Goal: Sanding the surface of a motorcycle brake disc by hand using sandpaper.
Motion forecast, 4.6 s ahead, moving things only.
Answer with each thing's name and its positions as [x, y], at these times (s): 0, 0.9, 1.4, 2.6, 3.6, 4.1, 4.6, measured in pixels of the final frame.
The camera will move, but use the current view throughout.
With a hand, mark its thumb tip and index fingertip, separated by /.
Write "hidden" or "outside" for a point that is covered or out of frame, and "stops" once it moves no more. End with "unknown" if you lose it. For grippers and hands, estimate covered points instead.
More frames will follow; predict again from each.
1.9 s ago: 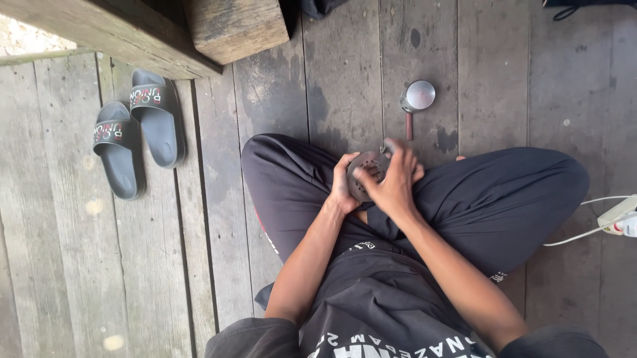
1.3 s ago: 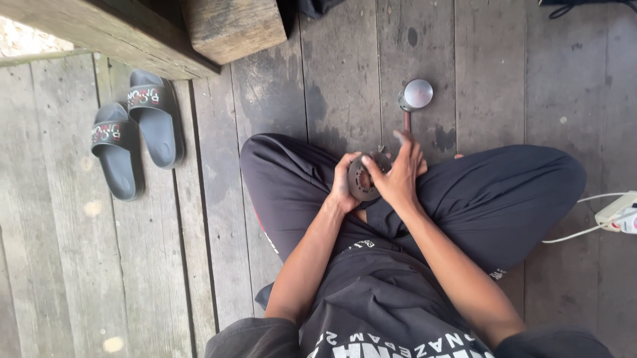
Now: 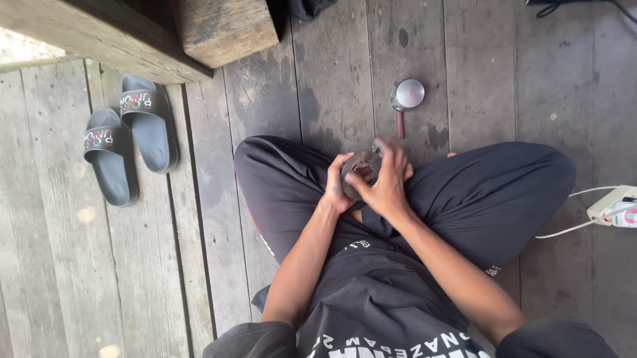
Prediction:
round metal brake disc: [360, 175] [362, 176] [361, 178] [360, 181] [343, 164] stops
small piece of sandpaper: [350, 178] [358, 170] [351, 177] [366, 158] [367, 163] [353, 180] [350, 184]
left hand: [349, 147]/[365, 161] [354, 147]/[370, 160] [351, 151]/[365, 165] [351, 149]/[363, 166] [314, 153]/[348, 132] stops
right hand: [344, 178]/[375, 140] [354, 170]/[387, 136] [346, 176]/[378, 141] [364, 159]/[394, 134] [365, 163]/[388, 143] [351, 179]/[378, 150] [347, 183]/[374, 151]

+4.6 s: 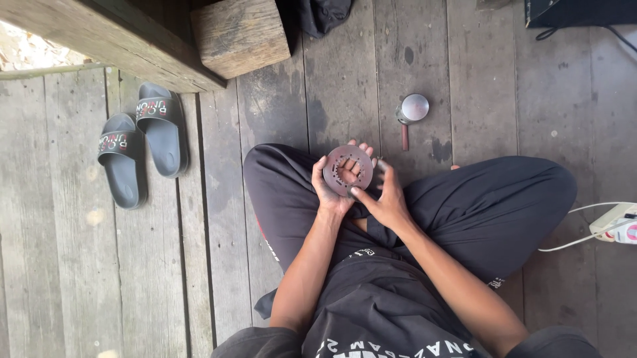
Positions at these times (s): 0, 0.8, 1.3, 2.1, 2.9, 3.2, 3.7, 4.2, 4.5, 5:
small piece of sandpaper: [354, 191] [362, 175] [358, 185] [353, 190] [363, 173] [354, 185] [361, 177] [352, 192] [352, 189] [358, 178]
right hand: [352, 189]/[379, 160] [362, 175]/[391, 151] [358, 184]/[385, 157] [352, 192]/[376, 162] [363, 173]/[387, 151] [354, 185]/[378, 158] [361, 177]/[387, 150] [350, 192]/[376, 159] [353, 188]/[379, 159] [356, 178]/[385, 152]

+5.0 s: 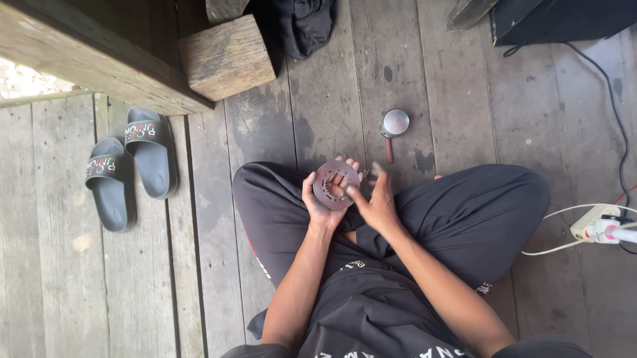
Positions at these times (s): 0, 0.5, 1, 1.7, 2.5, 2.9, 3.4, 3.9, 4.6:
small piece of sandpaper: [350, 190] [349, 194] [346, 197] [353, 187] [346, 200] [343, 202] [355, 185] [343, 204] [346, 199]
right hand: [348, 190]/[375, 164] [346, 193]/[377, 163] [345, 196]/[374, 166] [351, 187]/[379, 164] [345, 199]/[375, 168] [342, 202]/[367, 170] [352, 186]/[382, 161] [342, 203]/[369, 170] [344, 198]/[375, 168]

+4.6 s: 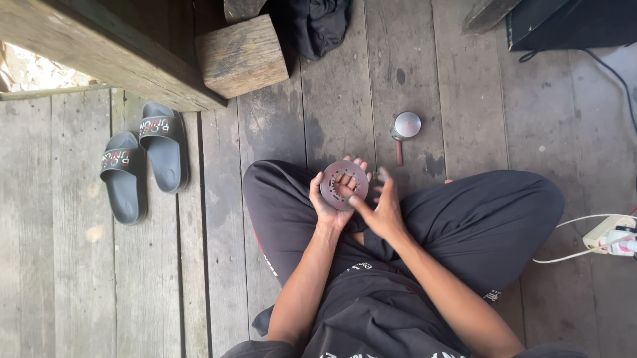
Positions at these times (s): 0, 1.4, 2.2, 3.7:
small piece of sandpaper: [353, 200] [362, 188] [348, 206] [359, 188]
left hand: [317, 175]/[347, 156] [321, 175]/[349, 161] [319, 172]/[340, 176] [319, 171]/[346, 170]
right hand: [351, 199]/[382, 169] [361, 186]/[393, 163] [348, 205]/[375, 173] [359, 189]/[391, 163]

